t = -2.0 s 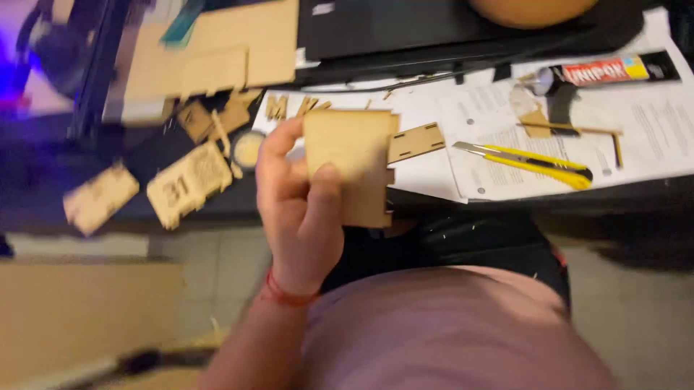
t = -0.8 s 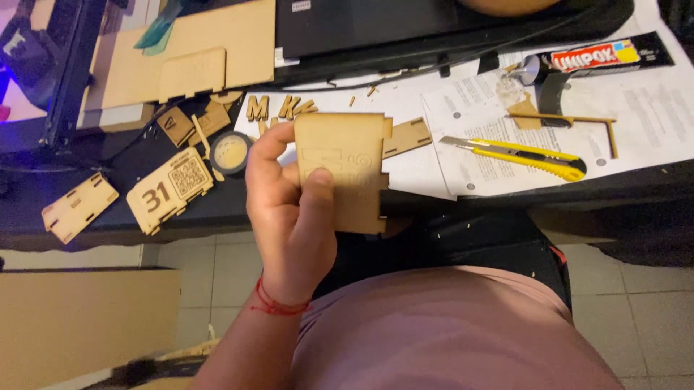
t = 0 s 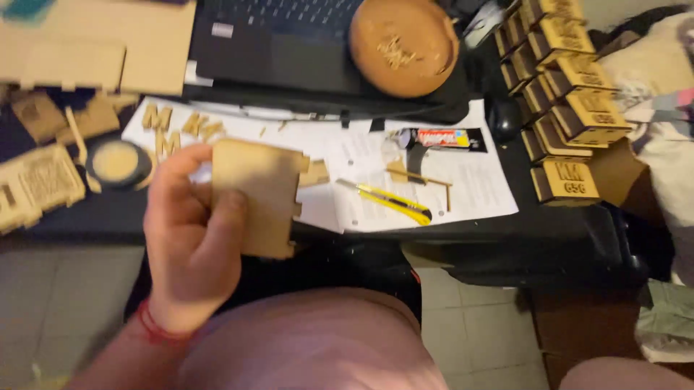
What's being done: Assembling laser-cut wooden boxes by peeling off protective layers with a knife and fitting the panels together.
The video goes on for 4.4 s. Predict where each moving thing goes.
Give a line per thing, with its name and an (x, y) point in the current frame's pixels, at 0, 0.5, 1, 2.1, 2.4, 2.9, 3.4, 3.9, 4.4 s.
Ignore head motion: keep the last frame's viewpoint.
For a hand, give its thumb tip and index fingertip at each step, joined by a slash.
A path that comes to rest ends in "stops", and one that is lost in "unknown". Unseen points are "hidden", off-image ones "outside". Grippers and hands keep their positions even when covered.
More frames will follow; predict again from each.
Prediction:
engraved wooden panel with tabs: (256, 197) (279, 177) (265, 167) (240, 167) (239, 168) (248, 172) (291, 184) (317, 199) (289, 183)
thin L-shaped wooden stick: (421, 178) (421, 178) (400, 176) (423, 181) (438, 180) (431, 168) (386, 225) (363, 236) (421, 177)
left hand: (227, 193)/(213, 153) (255, 175)/(246, 135) (237, 164)/(224, 117) (226, 152)/(242, 134) (226, 154)/(237, 137) (234, 158)/(251, 141) (271, 169)/(292, 155) (284, 176)/(317, 159) (281, 180)/(302, 166)

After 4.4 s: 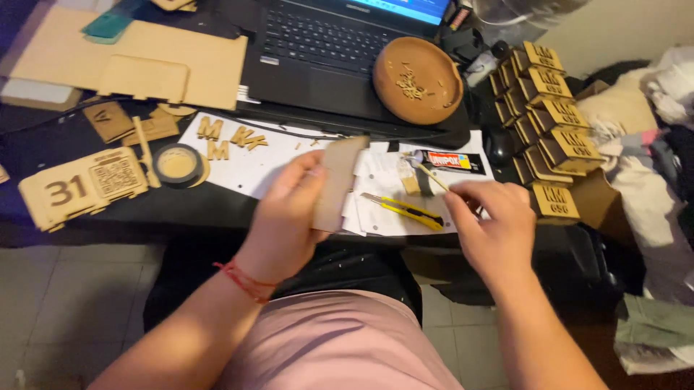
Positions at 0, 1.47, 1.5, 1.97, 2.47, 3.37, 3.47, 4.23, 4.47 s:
engraved wooden panel with tabs: (337, 184) (325, 190) (327, 190) (337, 189) (345, 184) (375, 187) stops
thin L-shaped wooden stick: (442, 185) (482, 126) (488, 121) (594, 56) (535, 110) (425, 213) (425, 214) (423, 223) (421, 216)
left hand: (333, 181)/(346, 171) (310, 169)/(319, 158) (312, 169)/(319, 157) (326, 173)/(344, 164) (336, 191)/(350, 164) (356, 164)/(375, 151) (355, 163)/(374, 151) (356, 161)/(367, 145) (358, 163)/(367, 145)
right hand: (445, 191)/(451, 190) (485, 139)/(478, 139) (492, 135)/(483, 136) (586, 80)/(598, 66) (589, 61)/(600, 81) (415, 221)/(413, 218) (416, 221)/(413, 218) (422, 228)/(417, 226) (422, 222)/(419, 219)

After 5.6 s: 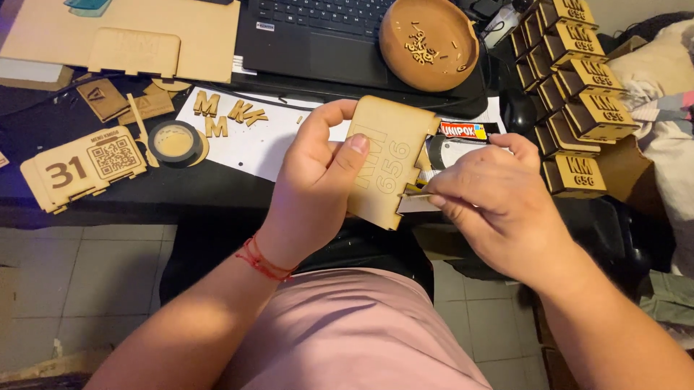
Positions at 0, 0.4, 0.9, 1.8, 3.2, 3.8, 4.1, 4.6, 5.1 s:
engraved wooden panel with tabs: (388, 161) (392, 165) (391, 165) (382, 153) (388, 184) (390, 194) stops
thin L-shaped wooden stick: (429, 193) (431, 195) (422, 215) (448, 223) (457, 165) (455, 189) (468, 217) (459, 190) (473, 192)
left hand: (362, 140)/(364, 114) (365, 144)/(370, 119) (364, 141)/(374, 119) (357, 137)/(357, 112) (376, 154)/(397, 140) (386, 161)/(409, 151) (389, 165)/(409, 157) (386, 163)/(407, 153) (382, 162)/(396, 147)
right hand: (431, 198)/(429, 202) (430, 198)/(426, 194) (429, 217)/(422, 215) (451, 235)/(444, 234) (477, 180)/(463, 176) (467, 190)/(447, 211) (470, 205)/(452, 227) (474, 195)/(449, 203) (484, 200)/(470, 193)

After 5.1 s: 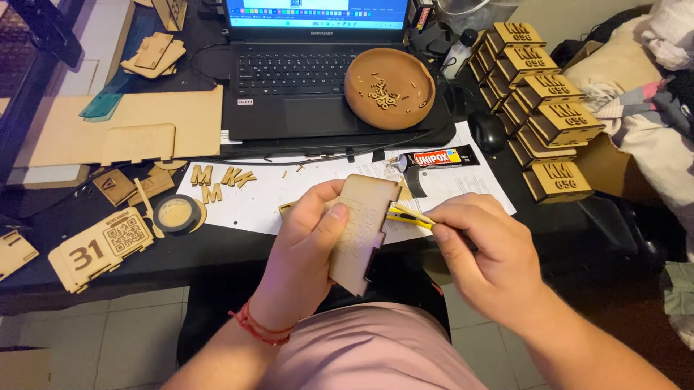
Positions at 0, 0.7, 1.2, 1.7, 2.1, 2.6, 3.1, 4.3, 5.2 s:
engraved wooden panel with tabs: (360, 234) (353, 226) (352, 224) (352, 224) (356, 227) (296, 202) (289, 203) (292, 205) (328, 204)
thin L-shaped wooden stick: (428, 220) (430, 206) (433, 199) (434, 194) (425, 212) (429, 187) (410, 175) (498, 37) (400, 240)
left hand: (344, 206)/(360, 189) (332, 217)/(331, 190) (332, 214)/(333, 192) (334, 215)/(336, 193) (337, 218)/(332, 190) (279, 197)/(276, 174) (267, 198)/(264, 175) (275, 201)/(274, 179) (299, 201)/(302, 172)
right hand: (438, 226)/(427, 221) (452, 216)/(439, 204) (452, 205)/(442, 197) (455, 199)/(443, 197) (446, 210)/(430, 208) (434, 190)/(426, 186) (416, 178)/(415, 172) (506, 54)/(500, 56) (398, 244)/(396, 239)

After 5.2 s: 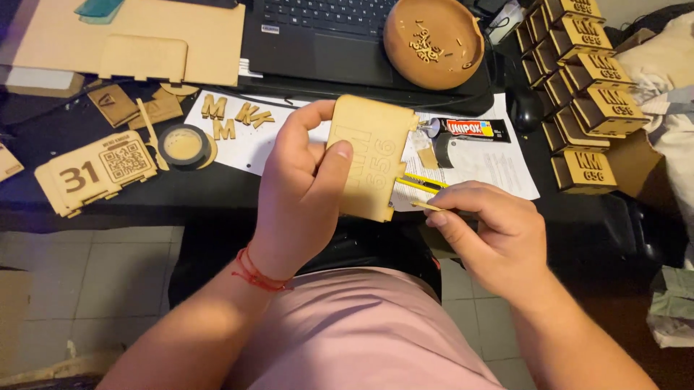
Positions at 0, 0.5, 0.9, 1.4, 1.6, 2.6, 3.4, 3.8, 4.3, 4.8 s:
engraved wooden panel with tabs: (370, 158) (372, 154) (373, 156) (374, 157) (375, 156) (372, 161) (378, 166) (386, 174) (380, 175) (382, 178)
thin L-shaped wooden stick: (438, 209) (422, 208) (419, 213) (425, 210) (418, 216) (436, 182) (445, 181) (422, 185) (463, 168) (453, 156)
left hand: (341, 149)/(344, 117) (346, 146)/(347, 115) (347, 147)/(350, 118) (349, 148)/(352, 119) (350, 149)/(352, 118) (348, 152)/(351, 123) (352, 154)/(357, 125) (359, 157)/(370, 132) (353, 164)/(357, 134) (355, 168)/(359, 136)
right hand: (435, 213)/(433, 208) (432, 211)/(428, 206) (429, 219)/(426, 210) (436, 215)/(431, 208) (429, 222)/(424, 212) (448, 184)/(442, 181) (446, 188)/(444, 182) (420, 194)/(420, 184) (462, 176)/(462, 174) (460, 159)/(463, 154)

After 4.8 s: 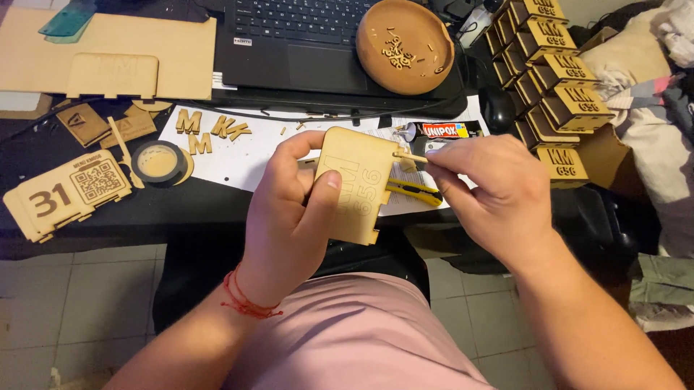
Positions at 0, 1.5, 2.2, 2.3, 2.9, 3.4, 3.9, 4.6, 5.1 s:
engraved wooden panel with tabs: (355, 186) (344, 201) (314, 156) (307, 152) (270, 144) (270, 149) (272, 150) (329, 188) (357, 201)
thin L-shaped wooden stick: (424, 160) (452, 186) (455, 190) (448, 183) (422, 156) (405, 146) (409, 141) (449, 161) (429, 186)
left hand: (327, 179)/(331, 146) (336, 188)/(353, 162) (299, 167)/(292, 221) (292, 164)/(289, 209) (258, 152)/(259, 188) (261, 156)/(265, 192) (261, 156)/(267, 192) (306, 178)/(302, 209) (336, 198)/(304, 229)
right hand: (431, 164)/(433, 158) (459, 188)/(455, 185) (484, 190)/(480, 185) (496, 181)/(493, 176) (427, 167)/(423, 169) (412, 153)/(407, 157) (414, 146)/(408, 152) (452, 161)/(456, 163) (442, 193)/(441, 190)

